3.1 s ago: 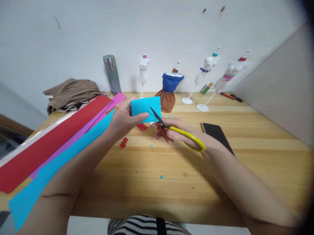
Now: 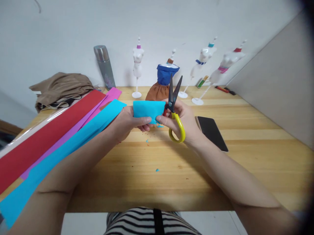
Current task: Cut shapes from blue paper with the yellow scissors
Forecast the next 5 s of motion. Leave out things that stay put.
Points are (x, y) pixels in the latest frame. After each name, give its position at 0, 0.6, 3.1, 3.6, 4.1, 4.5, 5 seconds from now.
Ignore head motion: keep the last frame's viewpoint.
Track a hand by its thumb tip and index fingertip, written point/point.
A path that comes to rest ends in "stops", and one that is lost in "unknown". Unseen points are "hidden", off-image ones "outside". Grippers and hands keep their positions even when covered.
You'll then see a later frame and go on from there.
yellow-handled scissors: (174, 114) (177, 113) (167, 124) stops
small blue paper piece: (149, 111) (135, 98) hidden (140, 102) stops
left hand: (158, 121)/(152, 119) (145, 105)/(139, 105) unknown
right hand: (150, 118)/(159, 107) (158, 111)/(159, 108) (150, 126)/(150, 129) (149, 128)/(151, 131) (153, 126)/(150, 130) stops

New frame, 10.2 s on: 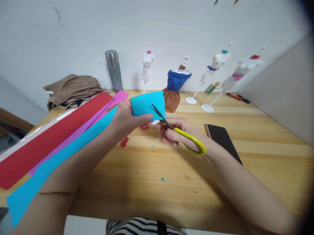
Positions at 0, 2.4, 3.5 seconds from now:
left hand: (155, 116)/(149, 114) (155, 116)/(150, 112) (155, 114)/(150, 107)

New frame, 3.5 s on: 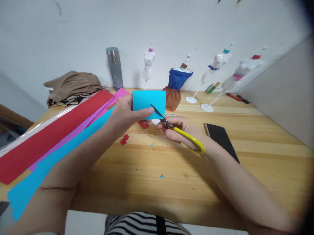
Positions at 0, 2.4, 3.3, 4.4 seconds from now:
right hand: (156, 135)/(161, 134) (159, 128)/(158, 128) stops

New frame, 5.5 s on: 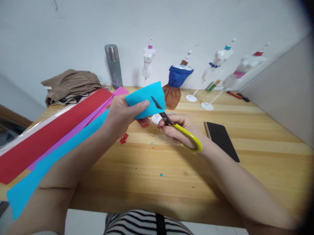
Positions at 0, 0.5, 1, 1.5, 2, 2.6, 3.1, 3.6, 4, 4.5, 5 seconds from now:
small blue paper piece: (147, 101) (146, 102) (146, 101) (146, 102) (146, 101) (146, 102) (144, 102) (143, 102) (143, 103) (145, 105) (147, 107)
right hand: (155, 128)/(160, 130) (155, 131)/(161, 131) (160, 127)/(161, 131) (156, 131)/(162, 132) (156, 132)/(163, 132) (156, 132)/(163, 133) (155, 133)/(164, 134) (155, 135)/(164, 134) (161, 130)/(161, 134) (162, 130)/(159, 133) (158, 134)/(158, 133)

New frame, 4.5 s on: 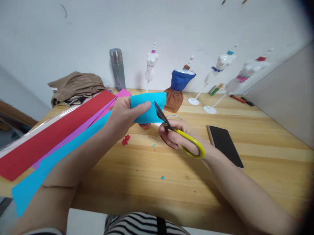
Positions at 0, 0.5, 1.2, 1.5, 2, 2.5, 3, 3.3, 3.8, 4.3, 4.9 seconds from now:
left hand: (158, 105)/(151, 112) (158, 107)/(150, 116) stops
right hand: (164, 132)/(161, 135) (160, 136)/(160, 135) (161, 133)/(160, 135) (163, 131)/(163, 136) (163, 130)/(164, 137) (163, 131)/(164, 137) (163, 131)/(167, 138) (162, 131)/(167, 139) (163, 133)/(169, 140) stops

